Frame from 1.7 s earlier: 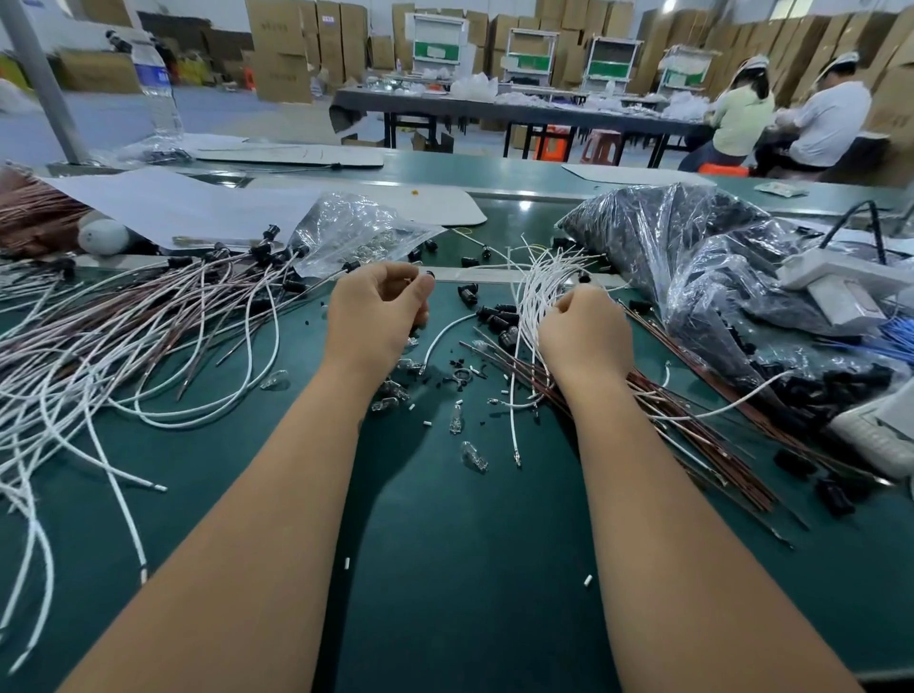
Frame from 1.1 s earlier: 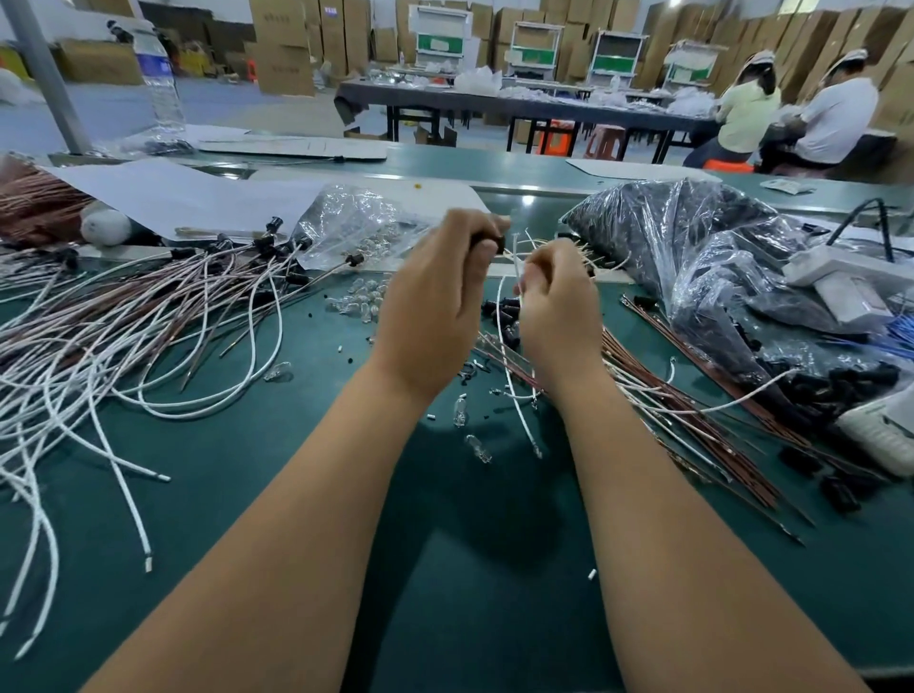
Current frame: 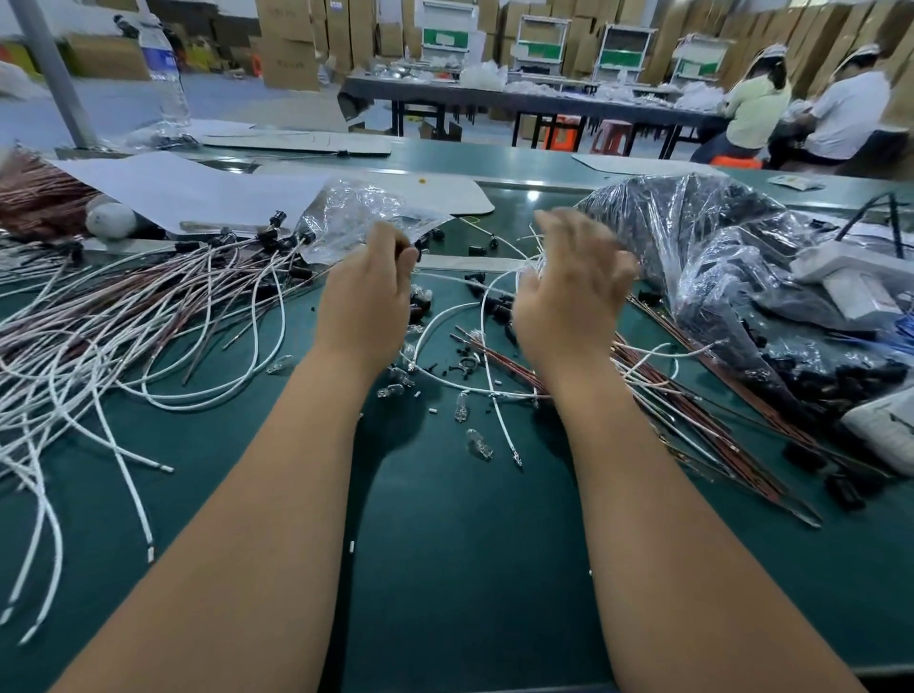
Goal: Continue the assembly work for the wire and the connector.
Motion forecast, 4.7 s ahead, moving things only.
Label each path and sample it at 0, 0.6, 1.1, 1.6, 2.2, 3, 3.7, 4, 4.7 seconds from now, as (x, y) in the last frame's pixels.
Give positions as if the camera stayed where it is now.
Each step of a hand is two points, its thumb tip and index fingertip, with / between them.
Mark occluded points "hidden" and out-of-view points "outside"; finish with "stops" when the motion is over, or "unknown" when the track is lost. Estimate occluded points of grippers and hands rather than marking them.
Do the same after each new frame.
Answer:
black socket connector: (416, 253) (360, 226) (441, 260) (439, 269) (449, 266) (453, 277) (462, 283) (490, 288) (486, 278)
white wire: (526, 261) (482, 253) (608, 324) (636, 337) (634, 337) (636, 339) (634, 340) (591, 345) (449, 271)
left hand: (405, 243)/(400, 250) (343, 220)/(343, 229) (433, 256)/(435, 259) (433, 275)/(439, 259) (443, 280)/(449, 258) (451, 297)/(453, 265) (450, 285)/(450, 257) (375, 273)/(393, 252) (403, 271)/(422, 267)
right hand: (543, 276)/(536, 221) (521, 266)/(496, 250) (479, 286)/(460, 273) (491, 268)/(479, 261) (481, 272)/(477, 274) (493, 283)/(473, 264) (461, 289)/(455, 281) (488, 289)/(490, 286) (490, 278)/(490, 275)

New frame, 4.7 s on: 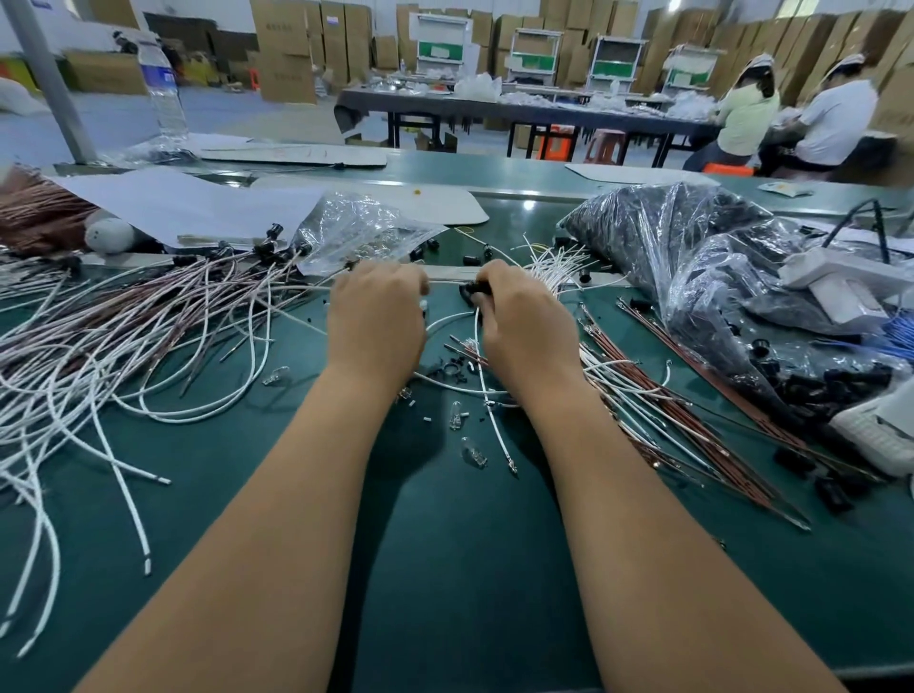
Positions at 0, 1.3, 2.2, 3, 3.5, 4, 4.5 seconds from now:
black socket connector: (478, 289) (442, 286) (461, 294) (464, 290) (470, 298) (474, 307) (466, 291)
white wire: (443, 281) (280, 393) (268, 417) (263, 419) (277, 419) (284, 416) (290, 414)
left hand: (397, 282)/(416, 278) (424, 278)/(429, 304) (443, 294)/(448, 294) (447, 295)/(457, 280) (457, 295)/(460, 296) (462, 300)/(463, 309) (446, 286)/(453, 299)
right hand: (483, 288)/(483, 285) (474, 287)/(470, 285) (476, 285)/(469, 288) (473, 282)/(463, 287) (613, 330)/(622, 322) (609, 344)/(617, 334) (545, 259)/(542, 257)

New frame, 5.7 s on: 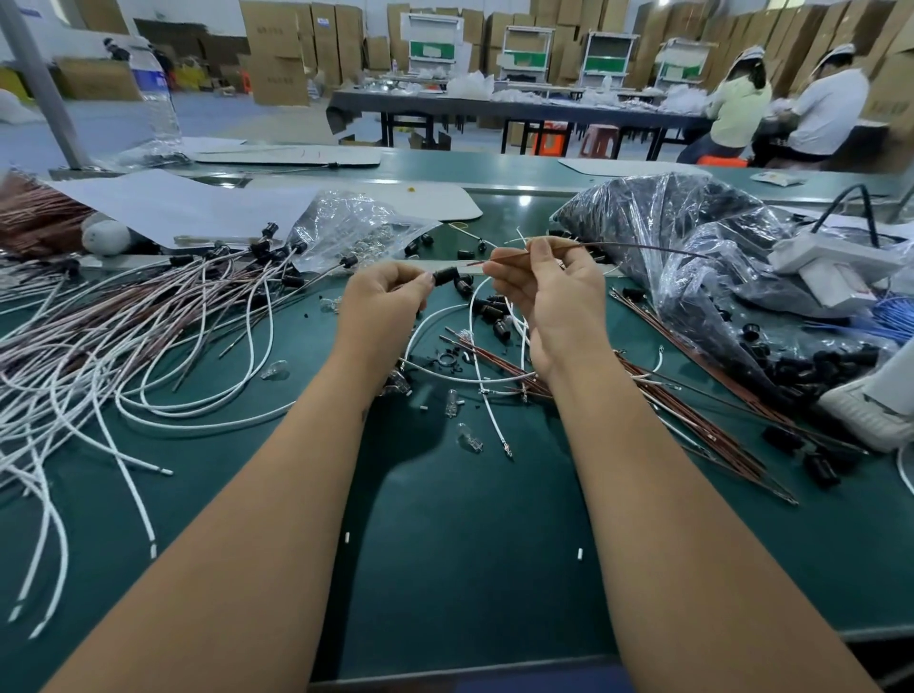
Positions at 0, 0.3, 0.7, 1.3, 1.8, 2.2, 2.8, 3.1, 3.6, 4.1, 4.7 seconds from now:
black socket connector: (446, 276) (449, 282) (447, 277) (457, 274) (476, 279) (458, 286) (450, 285) (454, 285) stops
white wire: (278, 410) (280, 409) (280, 410) (284, 409) (275, 381) (280, 406) (267, 418) (267, 419) (264, 429) stops
brown wire: (600, 244) (581, 229) (599, 245) (571, 258) (490, 277) (429, 292) (317, 338) (317, 339) (321, 345) stops
left hand: (428, 274)/(437, 287) (433, 277)/(440, 289) (429, 274)/(435, 291) (443, 272)/(450, 278) (371, 295)/(372, 298) (431, 286)/(439, 280) (432, 286)/(434, 291) (434, 287)/(436, 292) (443, 298)/(443, 303) (446, 302)/(442, 307) (447, 300)/(445, 310)
right hand: (538, 243)/(530, 246) (495, 256)/(490, 262) (521, 244)/(516, 245) (472, 261)/(467, 266) (482, 276)/(479, 276) (465, 283)/(462, 285) (466, 278)/(461, 279) (475, 279)/(471, 286) (492, 284)/(473, 276) (488, 279)/(482, 278) (482, 279)/(476, 281)

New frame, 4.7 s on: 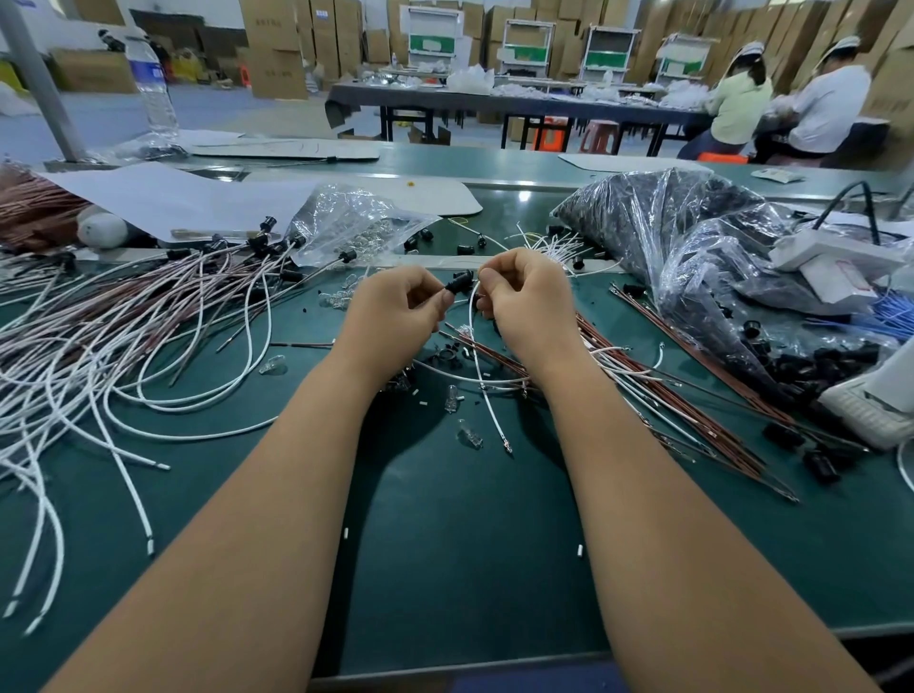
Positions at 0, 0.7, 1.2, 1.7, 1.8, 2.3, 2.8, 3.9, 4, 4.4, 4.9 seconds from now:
black socket connector: (460, 283) (463, 280) (457, 275) (452, 268) (444, 269) (446, 263) (452, 270) stops
white wire: (264, 423) (265, 423) (258, 427) (258, 419) (259, 416) (259, 417) (250, 423) (241, 430) stops
left hand: (447, 295)/(445, 305) (444, 291)/(449, 301) (445, 286)/(448, 293) (442, 283)/(447, 281) (441, 280)/(448, 276) (449, 285)/(457, 272) (447, 283)/(447, 282) (441, 290)/(442, 290) (441, 288)/(440, 291) (438, 288)/(438, 288) (430, 286)/(439, 290)
right hand: (483, 273)/(477, 275) (482, 273)/(478, 277) (459, 278)/(464, 281) (449, 283)/(453, 262) (440, 288)/(441, 259) (441, 285)/(442, 260) (455, 275)/(456, 268) (454, 275)/(453, 270) (464, 265)/(461, 266) (467, 276)/(461, 275) (475, 273)/(471, 267)

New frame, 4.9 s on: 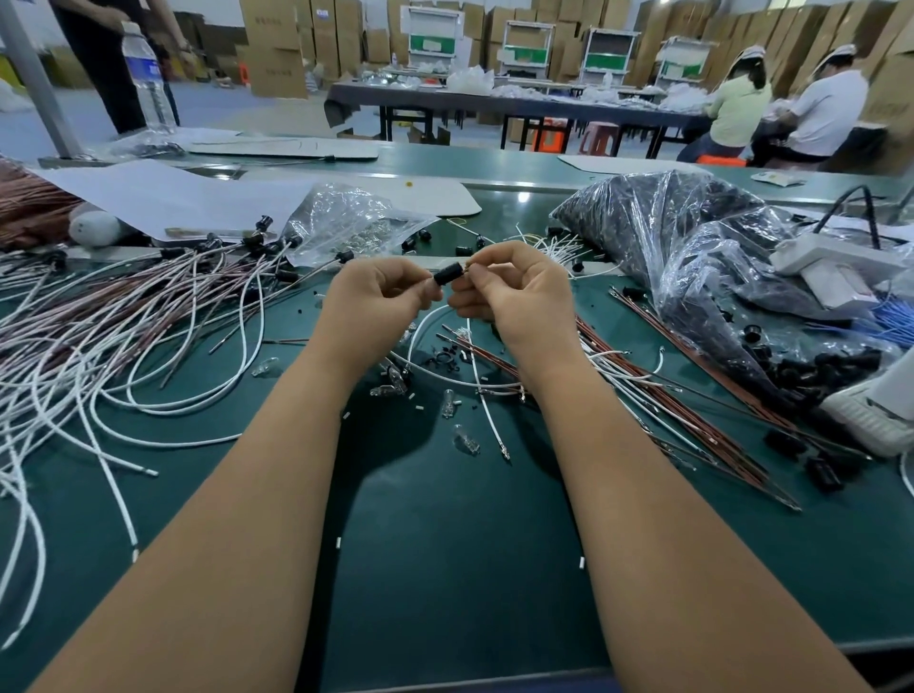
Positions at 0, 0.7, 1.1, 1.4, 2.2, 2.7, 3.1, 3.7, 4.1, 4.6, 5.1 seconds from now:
black socket connector: (448, 273) (456, 277) (450, 270) (452, 273) (370, 240) (373, 248) (408, 271) (428, 270) (445, 286) (450, 297) (453, 296)
white wire: (234, 437) (237, 440) (237, 442) (244, 435) (206, 454) (207, 452) (226, 441) stops
brown wire: (300, 342) (295, 361) (292, 370) (299, 363) hidden hidden (235, 427) hidden hidden hidden hidden
small clear bulb: hidden hidden hidden hidden hidden hidden (391, 375) (456, 280) (463, 282) (463, 293) (466, 293)
left hand: (428, 288)/(437, 292) (438, 292)/(448, 300) (431, 283)/(445, 292) (449, 284)/(460, 284) (368, 265)/(381, 264) (364, 263)/(373, 267) (394, 286)/(403, 288) (415, 282)/(430, 288) (433, 293)/(443, 301) (438, 302)/(438, 302) (445, 295)/(441, 303)
right hand: (473, 275)/(469, 269) (479, 267)/(473, 270) (451, 275)/(455, 284) (455, 271)/(465, 277) (479, 267)/(477, 267) (383, 374)/(376, 365) (409, 373)/(386, 367) (467, 276)/(462, 274) (472, 274)/(465, 274) (463, 292)/(461, 292) (464, 284)/(463, 295)

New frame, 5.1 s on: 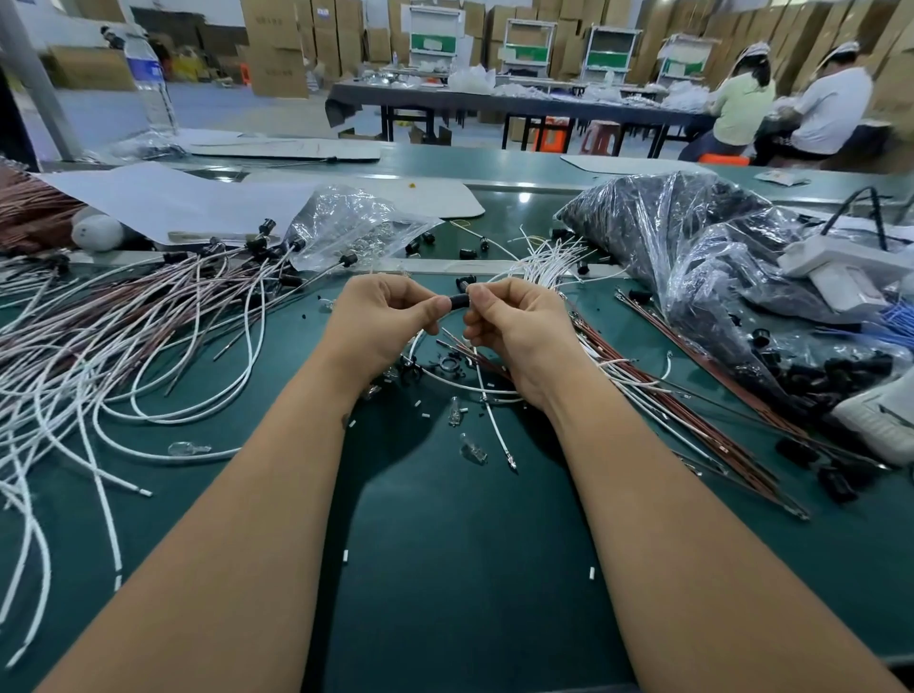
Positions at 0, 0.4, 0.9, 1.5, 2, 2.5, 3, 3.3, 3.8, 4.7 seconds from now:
black socket connector: (460, 302) (461, 298) (462, 285) (428, 271) hidden hidden hidden hidden hidden hidden
white wire: (231, 451) (232, 450) (243, 455) (254, 358) (111, 357) hidden hidden hidden hidden hidden
small clear bulb: (473, 299) (474, 295) (462, 287) (448, 276) hidden hidden hidden hidden hidden hidden
white wire: hidden hidden hidden hidden hidden hidden (456, 277) (456, 281) (449, 286) (447, 310)
left hand: (451, 301)/(448, 309) (453, 299)/(450, 308) (459, 284)/(463, 294) (294, 271)/(315, 298) (173, 296)/(162, 296) (374, 266)/(398, 247) (401, 282)/(414, 283) (399, 287)/(403, 287) (424, 301)/(437, 284) (434, 305)/(418, 313)
right hand: (470, 290)/(470, 300) (471, 288)/(469, 300) (468, 284)/(470, 281) (466, 283)/(475, 246) (435, 311)/(433, 323) (427, 357)/(426, 364) (501, 267)/(492, 283) (513, 289)/(510, 273) (475, 289)/(460, 294) (466, 306)/(453, 307)

